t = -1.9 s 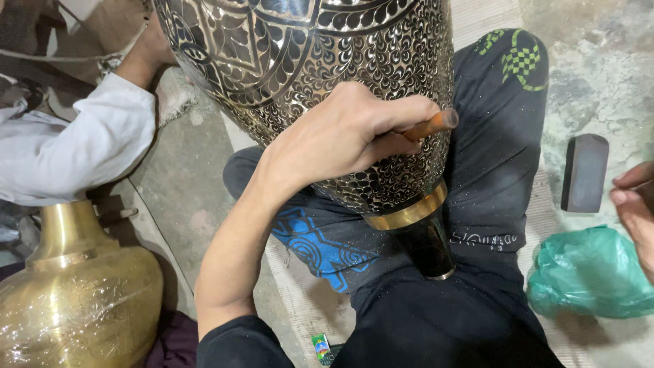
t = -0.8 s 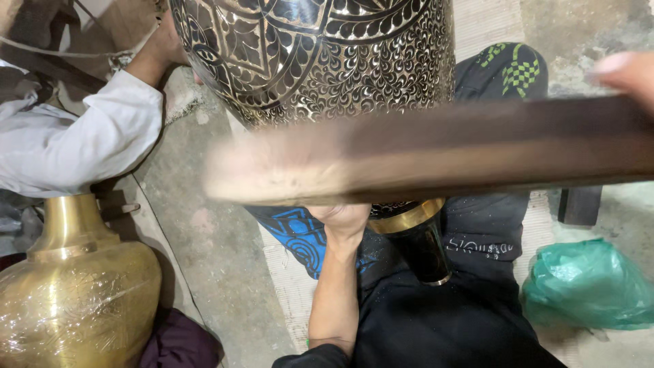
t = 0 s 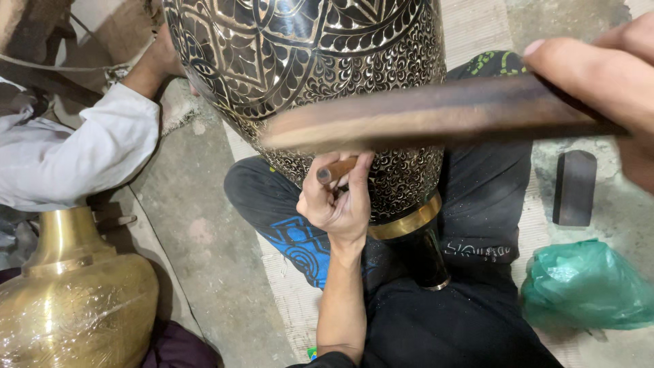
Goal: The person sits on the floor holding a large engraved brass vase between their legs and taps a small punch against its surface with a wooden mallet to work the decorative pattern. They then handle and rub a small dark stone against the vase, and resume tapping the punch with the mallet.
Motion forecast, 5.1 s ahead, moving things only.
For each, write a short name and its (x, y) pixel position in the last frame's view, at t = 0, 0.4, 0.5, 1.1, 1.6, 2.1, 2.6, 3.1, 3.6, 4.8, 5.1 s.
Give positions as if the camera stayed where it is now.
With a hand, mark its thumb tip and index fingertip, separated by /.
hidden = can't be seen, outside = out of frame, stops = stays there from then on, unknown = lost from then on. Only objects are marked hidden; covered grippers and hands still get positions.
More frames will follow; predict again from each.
small punch with orange handle: (337, 171) hidden hidden hidden hidden hidden hidden (332, 185) (350, 187) hidden hidden
flat wooden mallet stick: (460, 114) (460, 154) (428, 156) (468, 158) (473, 143) (475, 136) (478, 141) (524, 95) (490, 123) (480, 177) (451, 179)
left hand: (357, 159)/(332, 162) (354, 169)/(343, 166) (347, 170)/(343, 160) (280, 39)/(277, 20) (358, 169)/(338, 154) (354, 165)/(350, 165) (353, 163)/(345, 160) (351, 176)/(331, 170) (370, 175)/(351, 173) (367, 183)/(361, 178) (362, 178)/(358, 174)
right hand: (582, 103)/(538, 57) (558, 107)/(496, 69) (562, 104)/(502, 65) (568, 97)/(508, 56) (572, 80)/(517, 37) (577, 74)/(523, 30) (583, 81)/(540, 34) (572, 156)/(568, 112) (575, 135)/(562, 87) (572, 155)/(517, 111) (567, 151)/(510, 112)

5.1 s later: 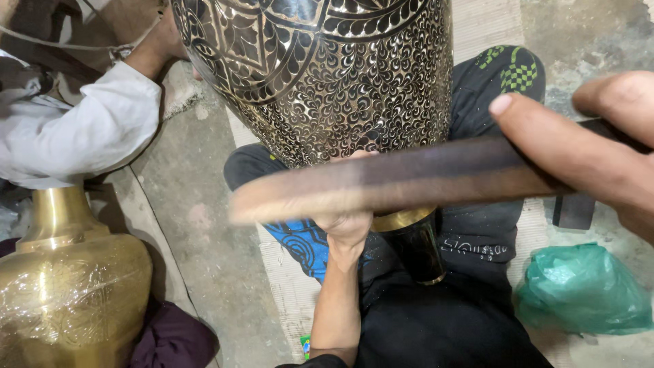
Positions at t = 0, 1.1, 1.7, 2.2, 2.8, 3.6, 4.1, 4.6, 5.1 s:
small punch with orange handle: hidden hidden (335, 170) hidden hidden hidden hidden (303, 164) (352, 144)
flat wooden mallet stick: (450, 174) (421, 156) (473, 112) (445, 144) (436, 136) (424, 142) (426, 141) (467, 97) (484, 104)
left hand: (359, 170)/(356, 166) (359, 172)/(359, 167) (360, 162)/(351, 157) (366, 168)/(357, 165) (361, 160)/(353, 161) (356, 165)/(351, 162) (359, 166)/(353, 165) (336, 151)/(323, 143) (368, 155)/(361, 131)
right hand: (572, 150)/(515, 106) (550, 133)/(499, 95) (590, 102)/(536, 59) (564, 110)/(507, 69) (568, 126)/(516, 75) (561, 121)/(494, 87) (550, 117)/(495, 77) (583, 111)/(532, 65) (571, 149)/(542, 98)

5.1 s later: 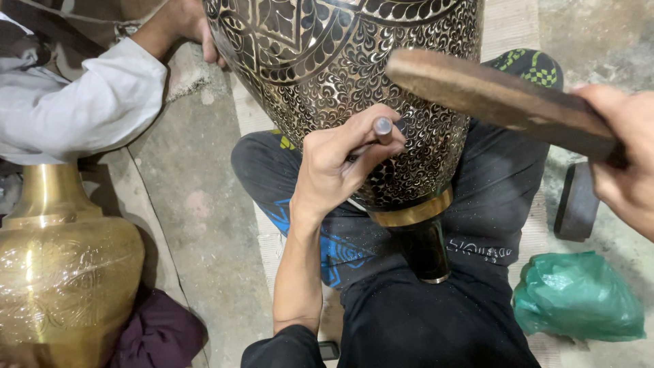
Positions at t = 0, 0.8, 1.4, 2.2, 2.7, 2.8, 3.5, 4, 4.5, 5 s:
small punch with orange handle: (380, 131) (412, 127) (412, 131) (415, 123) (411, 131) (421, 123) (427, 114) (426, 124) (426, 122) (428, 115)
flat wooden mallet stick: (511, 102) (522, 100) (518, 119) (529, 107) (507, 112) (562, 84) (531, 102) (534, 106) (537, 110) (539, 114)
left hand: (394, 144)/(391, 118) (409, 147)/(413, 118) (412, 150)/(414, 129) (413, 145)/(421, 119) (414, 147)/(428, 114) (413, 147)/(430, 112) (416, 138)/(433, 96) (415, 145)/(431, 112) (415, 146)/(429, 114) (419, 142)/(433, 109)
right hand: (595, 153)/(573, 100) (592, 149)/(579, 91) (581, 159)/(582, 107) (587, 145)/(589, 104) (581, 144)/(577, 102) (582, 147)/(580, 106) (580, 168)/(574, 124) (608, 170)/(611, 157) unknown

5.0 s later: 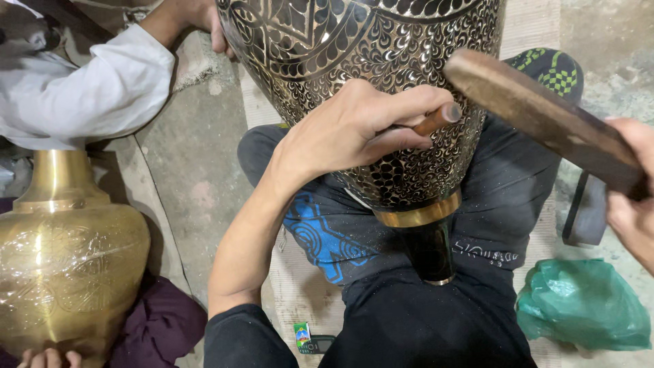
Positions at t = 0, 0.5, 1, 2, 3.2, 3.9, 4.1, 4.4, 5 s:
small punch with orange handle: (436, 120) (438, 119) (434, 121) (436, 123) (479, 136) (486, 132) (487, 133) (490, 134) (497, 131)
flat wooden mallet stick: (552, 121) (600, 123) (563, 140) (565, 143) (575, 187) (541, 185) (591, 189) (605, 205) (576, 198)
left hand: (426, 147)/(442, 114) (430, 144)/(441, 114) (427, 142)/(446, 101) (427, 142)/(448, 104) (457, 158)/(474, 128) (460, 155)/(488, 122) (460, 159)/(490, 126) (466, 160)/(499, 129) (472, 160)/(507, 124)
right hand: (604, 187)/(600, 135) (612, 205)/(622, 161) (602, 207)/(619, 168) (583, 212)/(607, 183) (572, 228)/(601, 221) (543, 237)/(572, 202) (550, 231)/(589, 215) (568, 245)/(616, 222) (576, 244)/(616, 227)

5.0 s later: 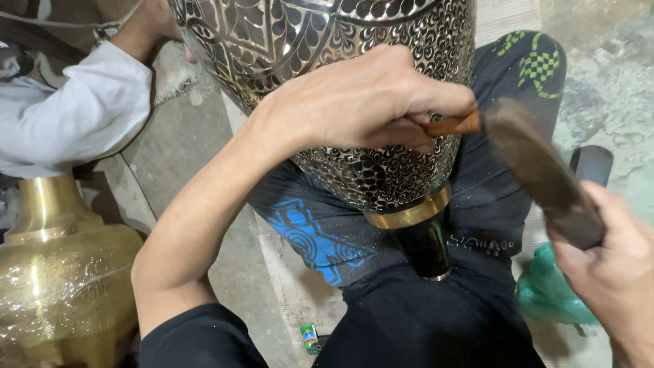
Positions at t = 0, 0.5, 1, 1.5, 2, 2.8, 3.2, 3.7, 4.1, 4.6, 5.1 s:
small punch with orange handle: (450, 126) (454, 125) (453, 128) (464, 121) (477, 134) (478, 140) (481, 142) (481, 135) stops
flat wooden mallet stick: (545, 176) (610, 192) (551, 178) (557, 173) (622, 222) (521, 175) (633, 202) (554, 189) (565, 200) (542, 192) (612, 210)
left hand: (431, 153)/(456, 119) (434, 152)/(464, 120) (433, 151)/(456, 119) (435, 148)/(458, 112) (441, 160)/(475, 127) (442, 163)/(482, 134) (445, 163)/(471, 137) (451, 159)/(476, 130) (450, 153)/(475, 127) (448, 153)/(466, 127) (445, 153)/(473, 128)
right hand: (548, 219)/(583, 200) (542, 216)/(574, 204) (540, 221)/(573, 204) (527, 224)/(556, 193) (533, 217)/(569, 205) (506, 228)/(531, 195) (538, 233)/(558, 226) (532, 229)/(555, 222) (525, 232)/(554, 226) (521, 228)/(545, 217) (525, 222)/(554, 199)

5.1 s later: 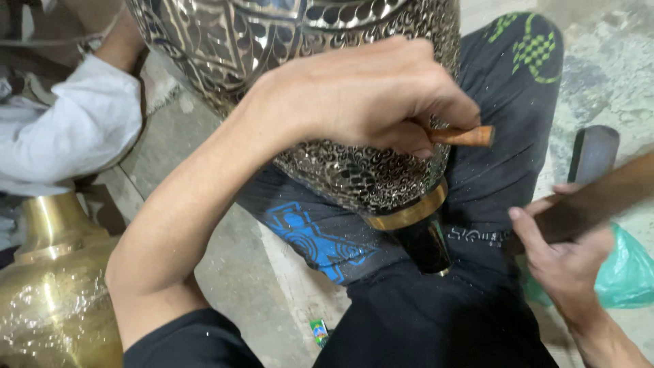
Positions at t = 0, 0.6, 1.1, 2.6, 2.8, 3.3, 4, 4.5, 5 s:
small punch with orange handle: (459, 136) (388, 119) (407, 106) (276, 200) (432, 273) (448, 212) (453, 218) (498, 215) hidden
flat wooden mallet stick: (598, 201) (519, 138) (622, 108) (482, 255) stops
left hand: (422, 155)/(448, 128) (394, 135)/(399, 102) (409, 133)/(412, 94) (282, 189)/(280, 196) (430, 253)/(423, 245) (434, 217)/(435, 197) (451, 215)/(453, 204) (504, 210)/(511, 199) (528, 210)/(539, 183)
right hand: (518, 211)/(547, 186) (503, 197)/(535, 158) (544, 186)/(579, 126) (459, 191)/(457, 168) (441, 215)/(421, 211) (463, 222)/(445, 210) (457, 227)/(446, 206) (497, 231)/(494, 210) (595, 182)/(587, 176)

